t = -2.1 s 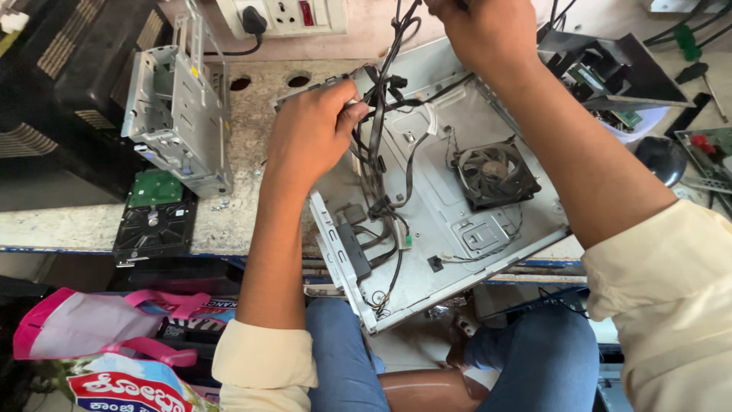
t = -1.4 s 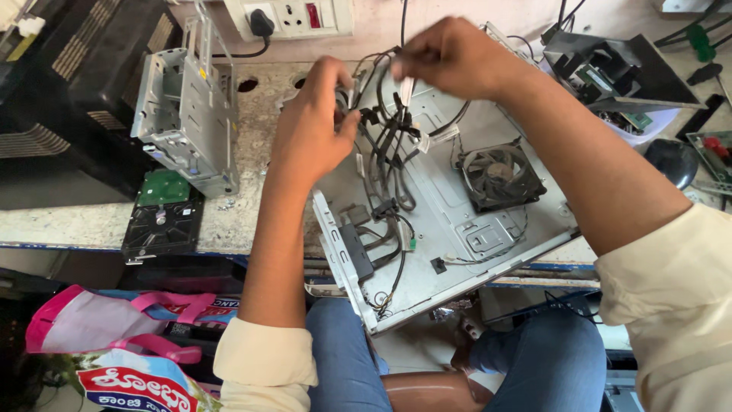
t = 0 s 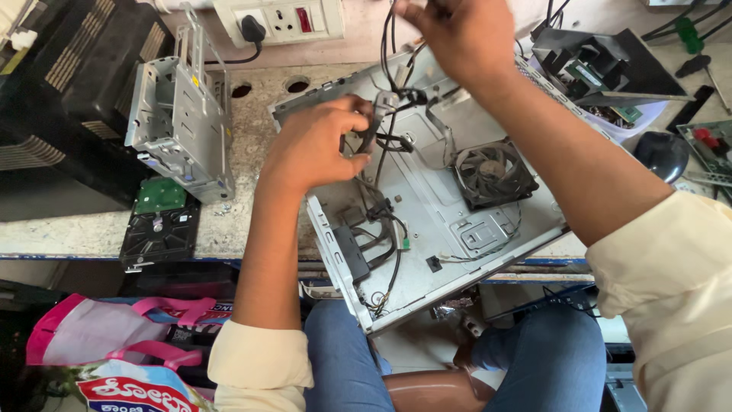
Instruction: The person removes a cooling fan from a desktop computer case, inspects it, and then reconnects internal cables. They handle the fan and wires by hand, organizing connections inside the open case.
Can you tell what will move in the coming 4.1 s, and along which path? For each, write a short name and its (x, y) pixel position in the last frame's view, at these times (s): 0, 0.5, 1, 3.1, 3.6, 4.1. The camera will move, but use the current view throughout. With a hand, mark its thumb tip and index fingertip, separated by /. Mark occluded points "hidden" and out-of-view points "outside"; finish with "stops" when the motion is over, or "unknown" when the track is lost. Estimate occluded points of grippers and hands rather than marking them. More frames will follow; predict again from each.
bundle of black cables: (375, 114) (367, 123) (366, 116) (366, 122) (362, 138) (358, 128)
left hand: (363, 162)/(360, 134) (366, 152)/(350, 128) (357, 160)/(349, 120) (361, 161)/(351, 133) (368, 157)/(348, 150) (360, 152)/(340, 134)

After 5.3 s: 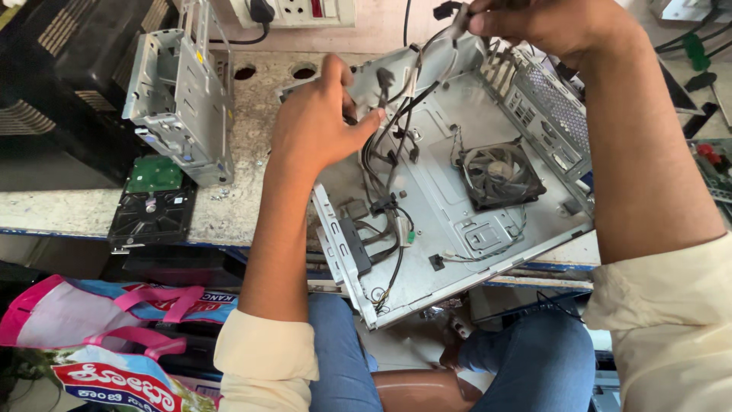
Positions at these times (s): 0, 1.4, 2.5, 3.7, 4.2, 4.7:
flat black SATA cable: hidden hidden (428, 54) (470, 39) hidden hidden
left hand: (380, 114)/(344, 80) (352, 81)/(353, 66) (405, 135)/(390, 100) (400, 135)/(378, 117) (380, 124)/(368, 117) (379, 112)/(365, 116)
right hand: (474, 27)/(471, 17) (494, 109)/(526, 103) (449, 20)/(441, 26) (460, 3)/(444, 11) unknown

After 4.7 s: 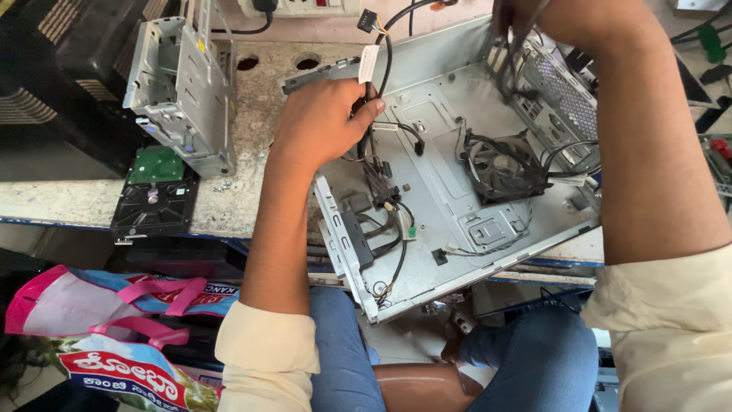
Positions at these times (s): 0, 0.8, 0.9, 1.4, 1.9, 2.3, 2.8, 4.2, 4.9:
bundle of black cables: (371, 105) (375, 106) (375, 105) (369, 118) (366, 119) (369, 113) (361, 106) (345, 97) (352, 77)
left hand: (380, 106)/(366, 109) (382, 116)/(372, 109) (380, 123)/(367, 108) (327, 96)/(342, 68) (345, 126)/(360, 98) (340, 100)/(360, 84) (326, 85)/(339, 59) (337, 58)/(329, 58) (331, 87)/(342, 39)

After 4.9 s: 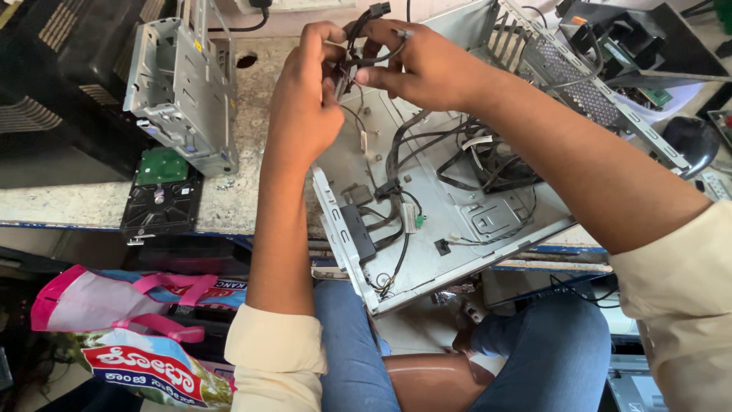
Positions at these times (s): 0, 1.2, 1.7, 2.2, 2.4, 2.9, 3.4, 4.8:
bundle of black cables: (347, 71) (362, 95) (370, 109) (362, 117) (362, 111) (354, 84) (348, 80) (354, 76)
left hand: (327, 82)/(334, 33) (340, 80)/(338, 80) (343, 111)/(355, 92) (341, 118)/(343, 104) (339, 114)/(345, 102) (336, 101)/(339, 87) (319, 82)/(323, 64) (353, 106)/(346, 59)
right hand: (360, 81)/(354, 43) (387, 78)/(383, 90) (404, 119)/(389, 104) (394, 134)/(370, 116) (397, 131)/(375, 111) (373, 109)/(352, 49) (365, 48)/(351, 62) (378, 73)/(378, 43)

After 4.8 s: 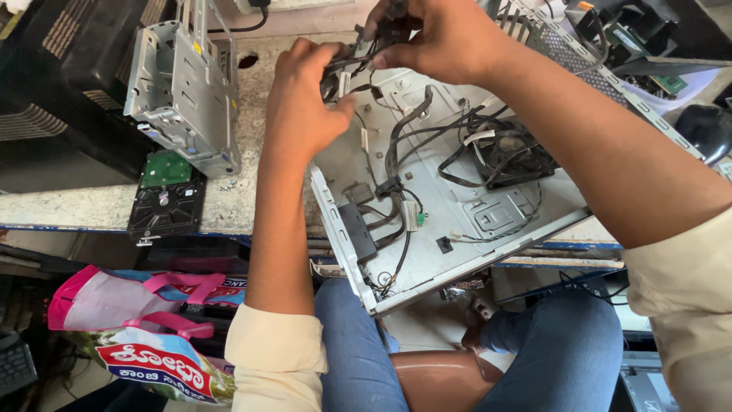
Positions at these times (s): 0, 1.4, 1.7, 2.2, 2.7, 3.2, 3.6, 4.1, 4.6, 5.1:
bundle of black cables: (349, 69) (331, 78) (351, 90) (329, 77) (329, 77) (336, 82) (359, 90) (344, 81) (341, 76) (341, 82)
flat black SATA cable: (460, 151) (460, 151) (460, 151) (460, 151) (460, 151) (460, 151) (460, 151) (460, 151) (472, 101) (461, 103)
left hand: (349, 99)/(340, 51) (324, 70)/(323, 57) (346, 100)/(350, 66) (327, 73)/(326, 64) (326, 78)/(327, 65) (340, 87)/(331, 78) (369, 118)/(349, 81) (355, 79)/(339, 72) (353, 76)/(336, 64) (353, 82)/(341, 75)
right hand: (373, 65)/(372, 34) (391, 92)/(366, 76) (391, 61)/(385, 47) (411, 123)/(399, 98) (417, 151)/(429, 141) (425, 139)/(410, 119) (388, 125)/(383, 103) (454, 133)/(459, 118) (483, 105)/(477, 105) (481, 106)/(468, 104)

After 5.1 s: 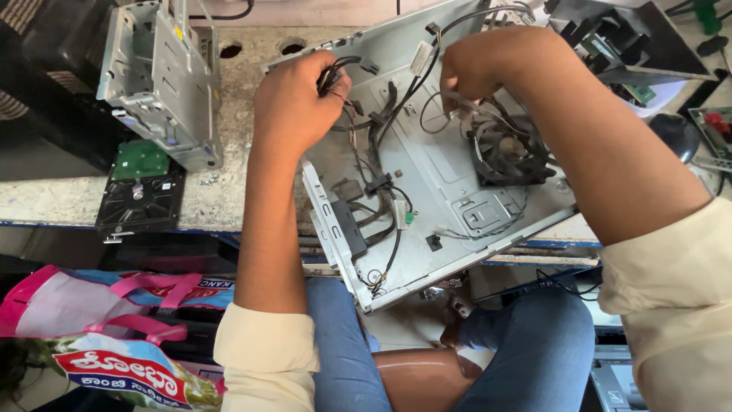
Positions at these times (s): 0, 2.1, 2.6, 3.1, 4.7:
bundle of black cables: (335, 78) (330, 76) (320, 68) (317, 65) (326, 71)
flat black SATA cable: (452, 105) hidden (469, 36) (428, 54) (420, 21)
left hand: (348, 78)/(335, 70) (338, 76)/(334, 69) (330, 67)/(325, 57) (332, 57)/(321, 56) (343, 66)/(328, 58)

